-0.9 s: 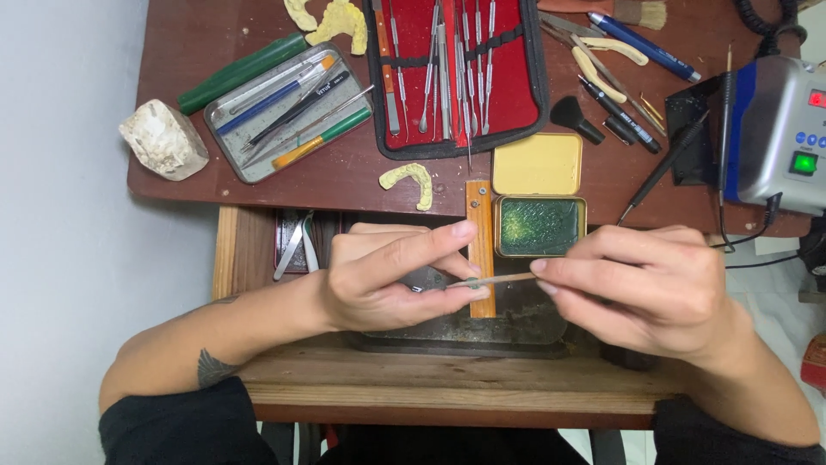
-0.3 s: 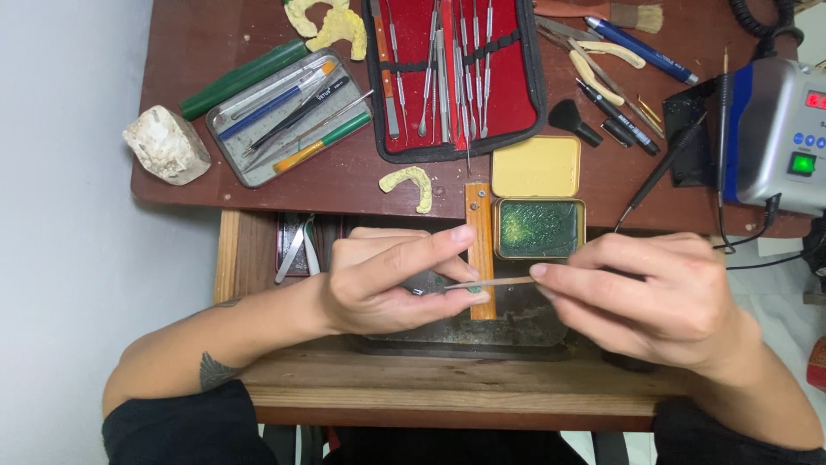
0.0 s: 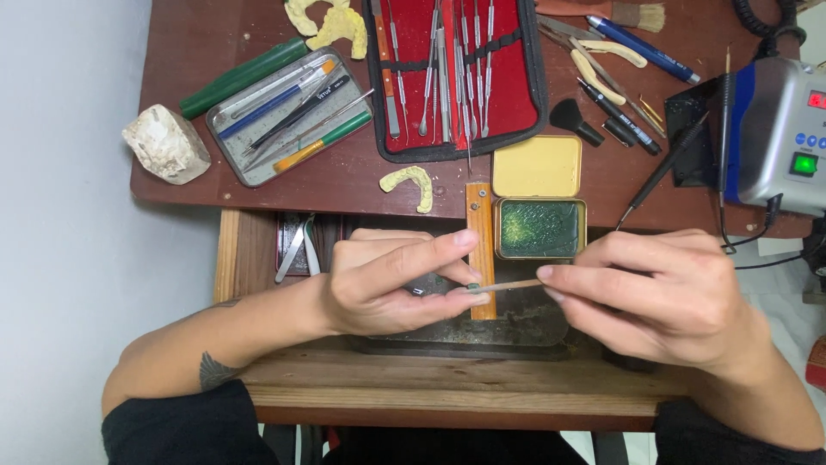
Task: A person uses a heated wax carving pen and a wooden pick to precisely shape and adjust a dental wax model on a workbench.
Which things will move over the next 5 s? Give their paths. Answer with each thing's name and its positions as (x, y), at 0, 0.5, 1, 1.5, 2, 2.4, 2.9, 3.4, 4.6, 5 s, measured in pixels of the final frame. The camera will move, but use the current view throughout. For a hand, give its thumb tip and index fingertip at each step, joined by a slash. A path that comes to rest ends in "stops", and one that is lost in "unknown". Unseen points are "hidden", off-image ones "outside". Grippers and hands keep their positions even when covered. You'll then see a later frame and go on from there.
thin pointed carving file: (514, 285) (492, 286) (492, 278) (516, 279) (519, 282) (547, 248) (552, 232) (530, 260) (498, 269) (502, 274)
small green wax model: (474, 287) (477, 290) (476, 285) (475, 281) (475, 284) (471, 286) (467, 277) (463, 268) (469, 276) (470, 276)
left hand: (483, 296)/(464, 233) (487, 298)/(468, 236) (487, 291)/(468, 232) (485, 287)/(465, 238) (484, 291)/(466, 242) (483, 298)/(460, 239) (483, 288)/(467, 269) (473, 290)/(455, 271) (476, 295)/(456, 190) (480, 297)/(455, 188)
right hand: (554, 289)/(548, 275) (543, 297)/(536, 276) (542, 288)/(535, 271) (555, 282)/(551, 270) (560, 284)/(557, 272) (592, 261)/(585, 238) (587, 237)/(583, 223) (563, 265)/(554, 247) (537, 280)/(526, 260) (544, 285)/(529, 264)

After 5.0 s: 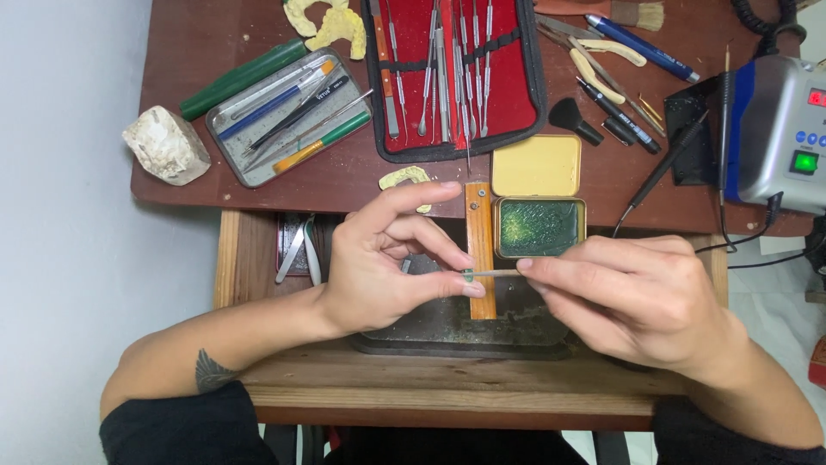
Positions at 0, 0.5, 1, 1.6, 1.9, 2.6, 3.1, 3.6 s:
thin pointed carving file: (501, 273) (501, 272) (497, 270) (528, 269) (520, 279) (504, 269) (499, 265) (496, 264)
left hand: (478, 296)/(453, 187) (480, 290)/(459, 186) (484, 287)/(463, 182) (473, 298)/(454, 196) (473, 300)/(455, 209) (477, 295)/(466, 238) (465, 269)/(464, 239) (471, 270)/(466, 216)
right hand: (542, 283)/(527, 263) (541, 285)/(529, 265) (541, 287)/(526, 265) (561, 275)/(555, 258) (557, 287)/(548, 267) (544, 278)/(535, 260) (539, 275)/(530, 256) (538, 275)/(526, 255)

